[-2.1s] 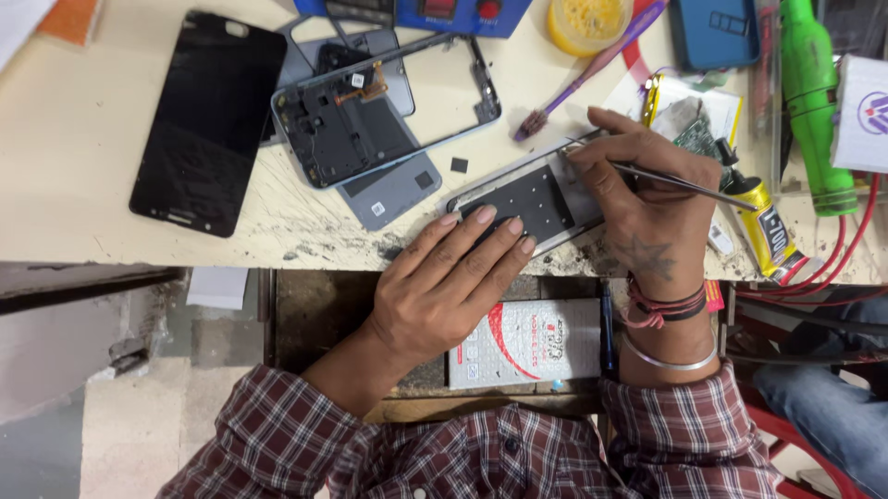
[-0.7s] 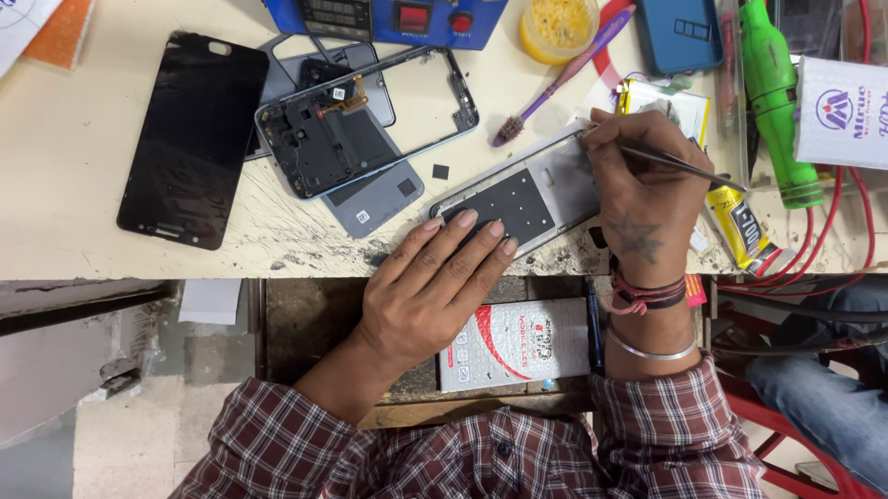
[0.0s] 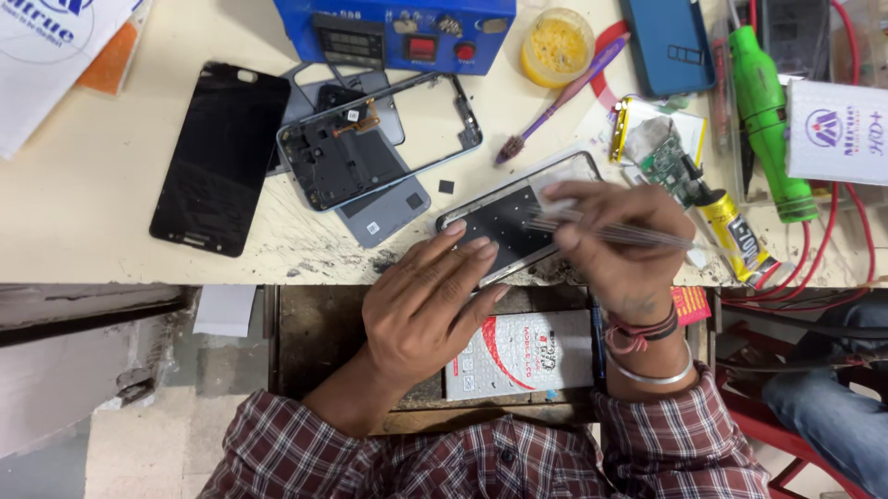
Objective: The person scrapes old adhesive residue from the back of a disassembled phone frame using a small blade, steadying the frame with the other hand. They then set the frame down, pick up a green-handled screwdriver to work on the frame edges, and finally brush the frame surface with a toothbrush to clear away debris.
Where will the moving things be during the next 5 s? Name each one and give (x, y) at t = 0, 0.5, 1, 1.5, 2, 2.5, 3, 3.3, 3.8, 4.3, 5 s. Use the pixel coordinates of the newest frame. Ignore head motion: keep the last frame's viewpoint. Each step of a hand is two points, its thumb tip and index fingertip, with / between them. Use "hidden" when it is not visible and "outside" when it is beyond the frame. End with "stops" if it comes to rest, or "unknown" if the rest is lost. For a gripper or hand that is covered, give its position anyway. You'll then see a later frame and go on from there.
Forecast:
metal tweezers: (610, 231) (568, 288) (622, 211) (569, 231) (569, 236) (548, 241) (579, 222) (580, 215) (585, 210) (579, 212) (585, 198)
left hand: (503, 285)/(491, 248) (469, 277)/(469, 268) (457, 273)/(478, 254) (492, 284)/(481, 257) (492, 286)/(483, 259) (488, 279)/(482, 252) (481, 268)/(477, 248) (473, 214)/(466, 205) (461, 210)/(457, 210) (453, 201)/(451, 201) (464, 188)/(450, 191)
right hand: (563, 223)/(590, 222) (496, 299)/(516, 292) (559, 201)/(575, 190) (516, 217)/(521, 210) (511, 223)/(516, 217) (490, 227)/(498, 223) (517, 208)/(523, 202) (525, 203)/(534, 198) (529, 197)/(537, 192) (522, 196)/(530, 191) (523, 183)/(535, 177)

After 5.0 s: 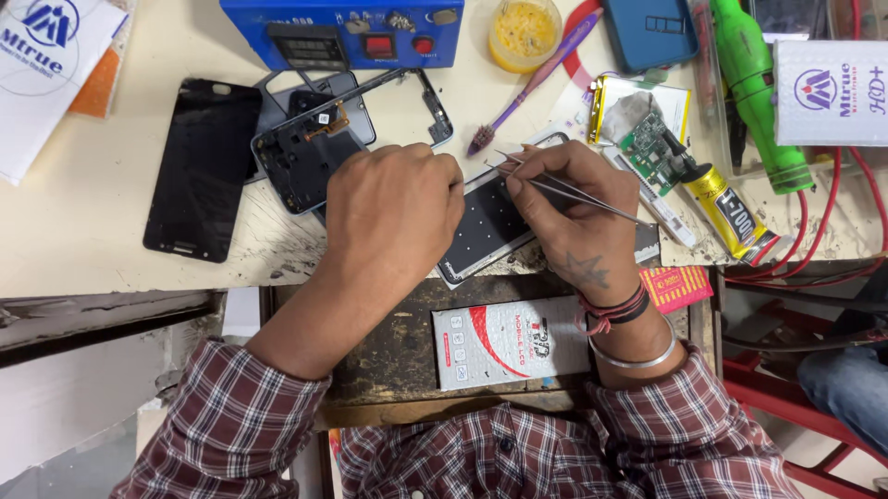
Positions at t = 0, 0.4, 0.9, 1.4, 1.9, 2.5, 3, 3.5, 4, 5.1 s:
metal tweezers: (569, 189) (574, 162) (586, 165) (580, 185) (575, 192) (580, 190) (581, 192) (615, 210) (625, 220) (586, 212)
silver phone frame with black panel: (499, 207) (499, 207) (499, 207) (499, 207) (499, 207) (499, 207) (499, 207) (523, 202) (520, 212) (513, 217)
left hand: (457, 185)/(444, 188) (451, 169)/(443, 162) (432, 178)/(451, 157) (462, 180)/(454, 180) (450, 186)/(450, 188) (460, 193)/(464, 192) (478, 189)/(479, 178) (504, 214)/(495, 161) (524, 262)/(511, 217) (517, 259)/(522, 233)
right hand: (511, 178)/(521, 172) (513, 153)/(521, 147) (517, 151)/(528, 145) (523, 173)/(529, 169) (522, 179)/(528, 177) (527, 180)/(534, 176) (525, 180)/(534, 175) (545, 198)/(553, 178) (562, 217)/(569, 203) (529, 205)/(531, 196)

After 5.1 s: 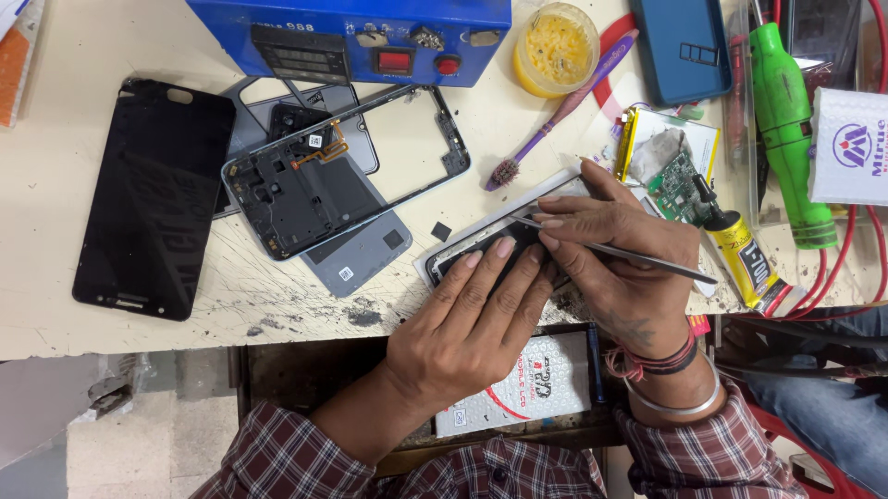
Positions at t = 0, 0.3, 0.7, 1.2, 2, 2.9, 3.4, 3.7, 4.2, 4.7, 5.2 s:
metal tweezers: (616, 251) (623, 252) (632, 244) (645, 236) (680, 219) (684, 216) (680, 222) (677, 220) (670, 216) stops
right hand: (547, 236)/(551, 228) (552, 234)/(556, 225) (562, 226)/(562, 218) (576, 217)/(582, 211) (612, 197)/(622, 192) (609, 190)/(621, 183) (612, 189)/(623, 185) (608, 192)/(619, 188) stops

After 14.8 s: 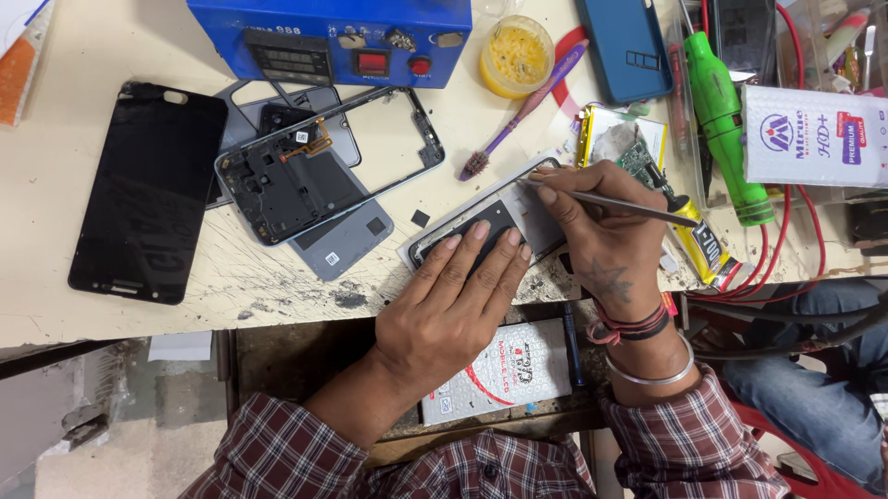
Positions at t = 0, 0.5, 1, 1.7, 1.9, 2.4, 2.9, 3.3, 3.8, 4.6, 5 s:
right hand: (545, 192)/(549, 181) (552, 185)/(558, 177) (548, 190)/(552, 182) (545, 187)/(551, 181) (543, 191)/(548, 180) (545, 191)/(550, 182) (540, 195)/(545, 185) (542, 192)/(546, 184) (548, 187)/(550, 179) (537, 197)/(537, 186) (527, 199)/(529, 190)

